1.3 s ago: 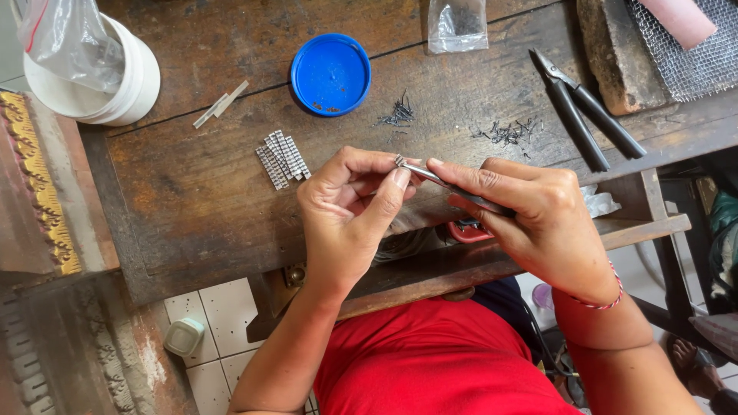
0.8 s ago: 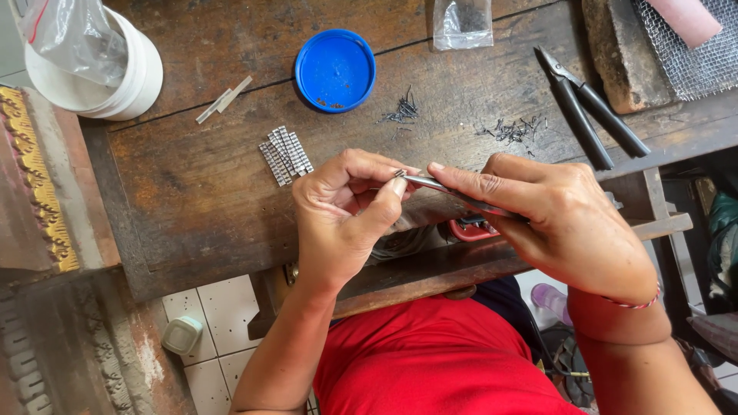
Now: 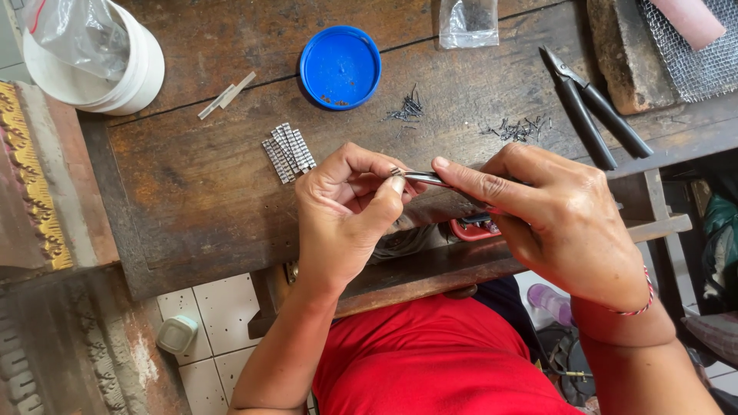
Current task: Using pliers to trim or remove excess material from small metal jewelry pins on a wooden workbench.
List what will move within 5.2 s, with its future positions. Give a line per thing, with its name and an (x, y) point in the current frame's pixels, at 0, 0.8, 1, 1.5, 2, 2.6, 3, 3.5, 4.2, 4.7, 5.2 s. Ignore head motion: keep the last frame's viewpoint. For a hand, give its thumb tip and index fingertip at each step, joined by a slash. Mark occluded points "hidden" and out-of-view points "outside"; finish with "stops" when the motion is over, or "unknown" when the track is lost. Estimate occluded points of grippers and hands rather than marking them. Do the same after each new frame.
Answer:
needle-nose pliers with dark handles: (447, 183) (445, 171) (444, 172) (440, 177) (439, 181) (435, 182) (434, 184) (433, 184) (436, 186) (439, 187) (441, 181)
small metal jewelry piece: (395, 172) (393, 166) (392, 166) (392, 168) (390, 167) (389, 167) (389, 166) (389, 164) (390, 170) (396, 175) (404, 159)
right hand: (497, 183)/(441, 164) (497, 164)/(438, 157) (499, 162)/(436, 157) (485, 174)/(433, 161) (474, 181)/(437, 163) (468, 184)/(435, 164) (469, 187)/(433, 168) (462, 201)/(431, 167) (460, 197)/(434, 170) (478, 188)/(436, 171) (486, 197)/(440, 164)

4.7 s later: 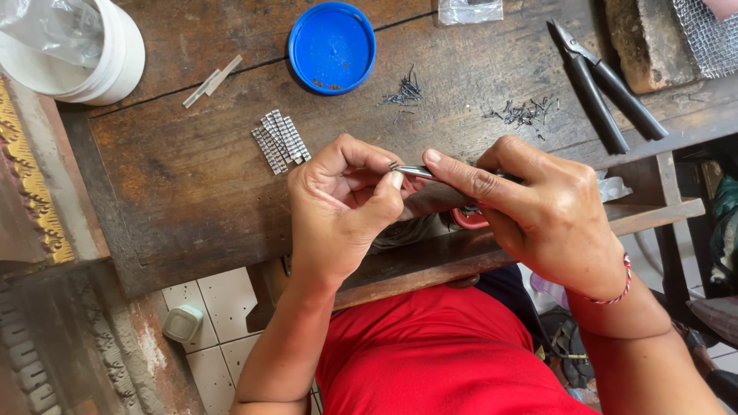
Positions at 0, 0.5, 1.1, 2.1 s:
needle-nose pliers with dark handles: (439, 176) (442, 170) (479, 133) (460, 131)
small metal jewelry piece: (393, 165) (401, 147) (328, 79) hidden
left hand: (400, 176)/(391, 175) (407, 168)/(398, 166) (317, 92)/(319, 101) (353, 117)/(355, 127)
right hand: (480, 176)/(435, 159) (489, 186)/(440, 152) (524, 144)/(478, 119) (489, 142)/(453, 119)

